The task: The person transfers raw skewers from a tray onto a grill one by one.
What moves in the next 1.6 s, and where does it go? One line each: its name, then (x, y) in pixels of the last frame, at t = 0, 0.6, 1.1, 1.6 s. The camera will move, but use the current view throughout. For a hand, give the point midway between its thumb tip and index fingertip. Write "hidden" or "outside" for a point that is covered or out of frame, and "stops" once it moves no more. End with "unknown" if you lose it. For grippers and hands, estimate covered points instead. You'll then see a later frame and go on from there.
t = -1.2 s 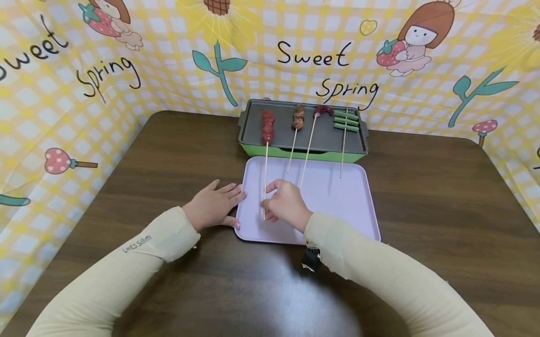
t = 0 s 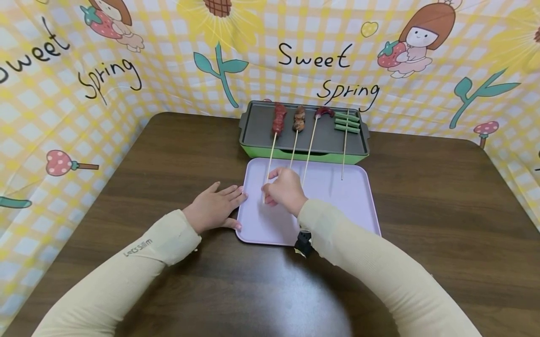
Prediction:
right hand: (257, 185) (258, 178) (258, 172) (256, 172)

